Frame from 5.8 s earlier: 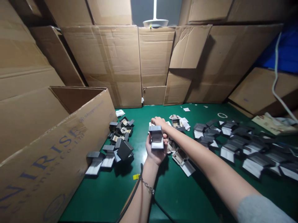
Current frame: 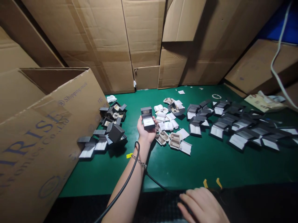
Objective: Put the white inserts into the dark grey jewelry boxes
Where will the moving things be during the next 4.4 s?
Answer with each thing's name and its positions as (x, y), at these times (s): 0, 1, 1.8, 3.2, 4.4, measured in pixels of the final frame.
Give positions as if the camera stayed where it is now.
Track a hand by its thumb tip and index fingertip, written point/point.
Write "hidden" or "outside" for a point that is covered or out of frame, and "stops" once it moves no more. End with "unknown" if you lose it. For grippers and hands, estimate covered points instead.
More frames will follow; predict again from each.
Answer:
dark grey jewelry box: (148, 118) (149, 119) (151, 117) (160, 121) (164, 121)
white lid insert: hidden (173, 124) (170, 125) (165, 116) (165, 116)
left hand: (142, 116)/(151, 115) (144, 115)/(153, 114) (145, 115)/(154, 113) (154, 117)/(160, 115) (159, 118)/(162, 116)
right hand: (187, 199)/(183, 196) (176, 117)/(178, 123) (169, 125)/(169, 123) (166, 117)/(168, 115) (166, 116)/(168, 117)

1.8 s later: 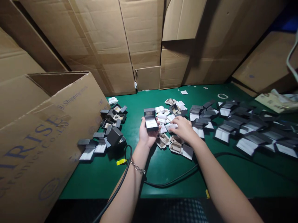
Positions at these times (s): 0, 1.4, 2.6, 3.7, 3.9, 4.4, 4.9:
dark grey jewelry box: (150, 120) (158, 123) (161, 124) (168, 128) (169, 128) (165, 125) (168, 126)
white lid insert: (171, 128) (165, 119) (164, 119) (172, 122) (172, 122) (167, 120) (171, 120)
left hand: (144, 117)/(154, 116) (154, 120)/(160, 117) (158, 120)/(162, 119) (165, 124)/(171, 123) (165, 124)/(172, 123) (160, 122)/(168, 122) (164, 122)/(170, 123)
right hand: (170, 127)/(170, 125) (165, 119)/(168, 118) (165, 119)/(168, 119) (167, 119)/(168, 120) (167, 120)/(169, 120) (166, 119)/(164, 118) (168, 119)/(168, 120)

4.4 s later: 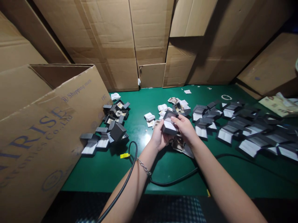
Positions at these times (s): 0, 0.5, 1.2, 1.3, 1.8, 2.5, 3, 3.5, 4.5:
dark grey jewelry box: (170, 123) (174, 123) (215, 148) (223, 153) (216, 134) (216, 124) stops
white lid insert: (171, 118) (175, 118) (218, 142) (225, 148) (219, 131) hidden hidden hidden hidden
dark grey jewelry box: (117, 132) (117, 132) (117, 132) (117, 132) (117, 132) (117, 132) (117, 132) (146, 120) (157, 119)
left hand: (163, 120)/(171, 121) (167, 120)/(173, 121) (170, 119)/(174, 122) (172, 120)/(175, 122) (171, 122)/(173, 121) (174, 132)/(177, 132) unknown
right hand: (170, 117)/(168, 116) (172, 118)/(172, 118) (218, 141)/(217, 139) (225, 147)/(225, 146) (222, 130)/(221, 127) (204, 123)/(210, 110) (124, 139)/(108, 121) (151, 112)/(154, 97) (177, 116)/(175, 118)

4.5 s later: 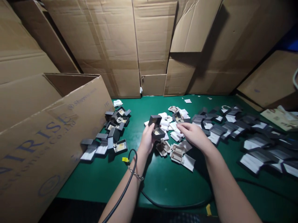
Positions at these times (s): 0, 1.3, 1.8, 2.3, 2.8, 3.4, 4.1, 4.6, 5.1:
dark grey jewelry box: (156, 127) (156, 127) (158, 128) (158, 133) (160, 133) (164, 133) (163, 133) (159, 129) (159, 130)
white padded insert: (179, 128) (179, 134) (178, 120) (162, 131) (162, 134) (161, 136) (160, 140) (158, 134) (159, 132)
left hand: (155, 123)/(156, 121) (154, 124)/(159, 124) (151, 123)/(162, 123) (153, 123)/(160, 125) unknown
right hand: (176, 125)/(174, 128) (181, 137)/(185, 139) (181, 121)/(180, 125) (166, 135)/(163, 136) (162, 136)/(161, 138) (163, 138)/(162, 140) (161, 139)/(158, 140) (163, 143)/(157, 135) (164, 141)/(160, 138)

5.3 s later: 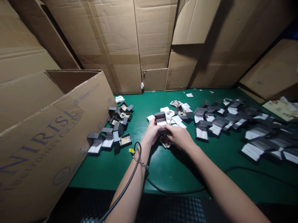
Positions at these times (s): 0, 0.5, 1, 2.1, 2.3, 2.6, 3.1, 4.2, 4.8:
dark grey jewelry box: (162, 123) (159, 123) (159, 123) (150, 121) (148, 121) (152, 120) (155, 120) (165, 124) (169, 127)
white padded insert: (162, 125) (161, 126) (161, 128) (152, 122) (150, 122) (154, 121) (156, 121) (166, 128) (171, 132)
white lid insert: hidden hidden hidden (167, 128) (167, 128) (167, 128) (167, 128) (167, 120) (168, 123)
left hand: (164, 128)/(163, 118) (166, 125)/(163, 119) (162, 122)/(160, 118) (151, 119)/(150, 118) (150, 120)/(149, 119) (151, 119)/(153, 118) (152, 118)/(155, 117) (164, 120)/(165, 117) (169, 132)/(169, 120)
right hand: (167, 133)/(163, 131) (169, 133)/(162, 130) (167, 134)/(163, 133) (167, 128)/(166, 125) (166, 130)/(165, 125) (166, 131)/(166, 126) (166, 130)/(167, 129) (169, 122)/(170, 126) (169, 122)/(171, 121)

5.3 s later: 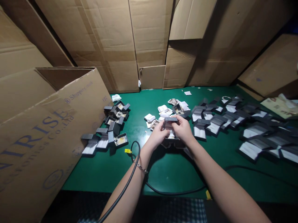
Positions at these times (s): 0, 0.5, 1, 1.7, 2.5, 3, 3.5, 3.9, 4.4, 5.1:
dark grey jewelry box: (171, 128) (167, 125) (154, 121) (149, 120) (150, 120) (156, 120) (158, 121) (161, 121) stops
white padded insert: (171, 134) (168, 130) (156, 124) (150, 121) (151, 122) hidden hidden hidden hidden hidden
white lid insert: (170, 125) (165, 121) (151, 117) (145, 116) (147, 115) (155, 117) hidden hidden hidden (160, 117)
white padded insert: hidden hidden (174, 127) (174, 127) (172, 119) (165, 125) stops
right hand: (171, 122)/(168, 121) (170, 117)/(168, 113) (175, 122)/(175, 124) (173, 128)/(174, 127) (172, 121)/(173, 116) (164, 126)/(162, 122) (163, 128)/(161, 123) (164, 127)/(161, 123) (163, 128)/(161, 124) (162, 127)/(160, 119)

